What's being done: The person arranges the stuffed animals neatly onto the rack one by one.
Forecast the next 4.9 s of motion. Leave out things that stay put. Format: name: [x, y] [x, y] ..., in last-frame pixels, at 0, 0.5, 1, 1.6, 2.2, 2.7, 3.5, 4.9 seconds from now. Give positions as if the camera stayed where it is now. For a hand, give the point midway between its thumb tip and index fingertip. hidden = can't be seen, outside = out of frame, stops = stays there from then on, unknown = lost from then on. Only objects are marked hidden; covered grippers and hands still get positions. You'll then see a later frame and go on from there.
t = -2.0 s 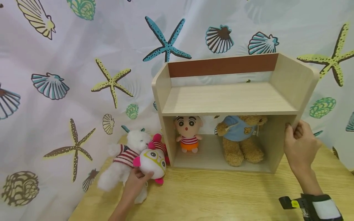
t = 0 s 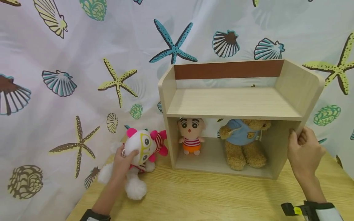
pink and white panda plush with yellow glasses: [145, 146] [140, 144] [133, 135] [139, 122] [159, 97] [182, 83] [187, 76] [189, 69]
left hand: [136, 145] [131, 140] [121, 129] [124, 114] [143, 83] [169, 66] [177, 57] [183, 52]

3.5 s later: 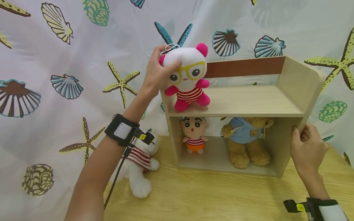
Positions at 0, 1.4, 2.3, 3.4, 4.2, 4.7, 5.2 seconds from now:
pink and white panda plush with yellow glasses: [187, 76] [191, 69] [192, 69] [196, 67] stops
left hand: [177, 58] [184, 53] [183, 52] [168, 60] [145, 84] [141, 97] [140, 106]

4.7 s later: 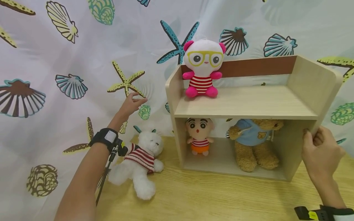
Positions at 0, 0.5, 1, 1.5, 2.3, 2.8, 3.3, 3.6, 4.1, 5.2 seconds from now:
left hand: [145, 97] [144, 106] [146, 120] [147, 134] [149, 144] [150, 143] [148, 143] [145, 142] [147, 142] [151, 138]

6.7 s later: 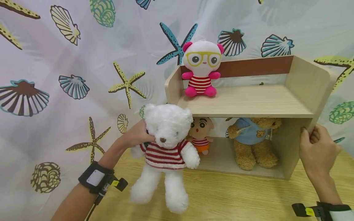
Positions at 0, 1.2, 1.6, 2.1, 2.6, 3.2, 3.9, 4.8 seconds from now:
white teddy bear in striped sweater: [165, 154] [194, 130] [200, 125] [208, 117] [212, 113] [218, 97] [223, 83] [234, 69]
left hand: [165, 129] [188, 109] [193, 102] [200, 92] [203, 91] [207, 75] [212, 62] [221, 52]

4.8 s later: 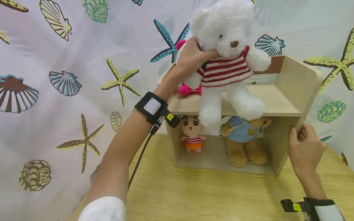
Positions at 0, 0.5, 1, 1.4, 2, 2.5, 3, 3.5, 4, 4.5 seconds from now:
white teddy bear in striped sweater: [226, 68] [235, 65] [244, 63] [245, 62] [252, 60] [254, 58] [259, 58] [264, 57] [268, 60] [268, 62]
left hand: [214, 50] [224, 48] [235, 46] [237, 45] [242, 44] [245, 42] [252, 40] [257, 39] [263, 41] [265, 41]

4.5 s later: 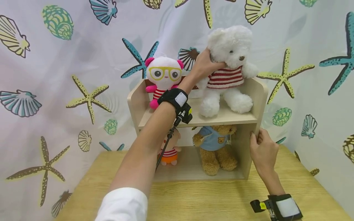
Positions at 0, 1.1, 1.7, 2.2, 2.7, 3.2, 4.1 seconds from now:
left hand: [221, 58] [214, 70] [212, 75] [207, 75] [197, 80] [190, 89] [179, 118]

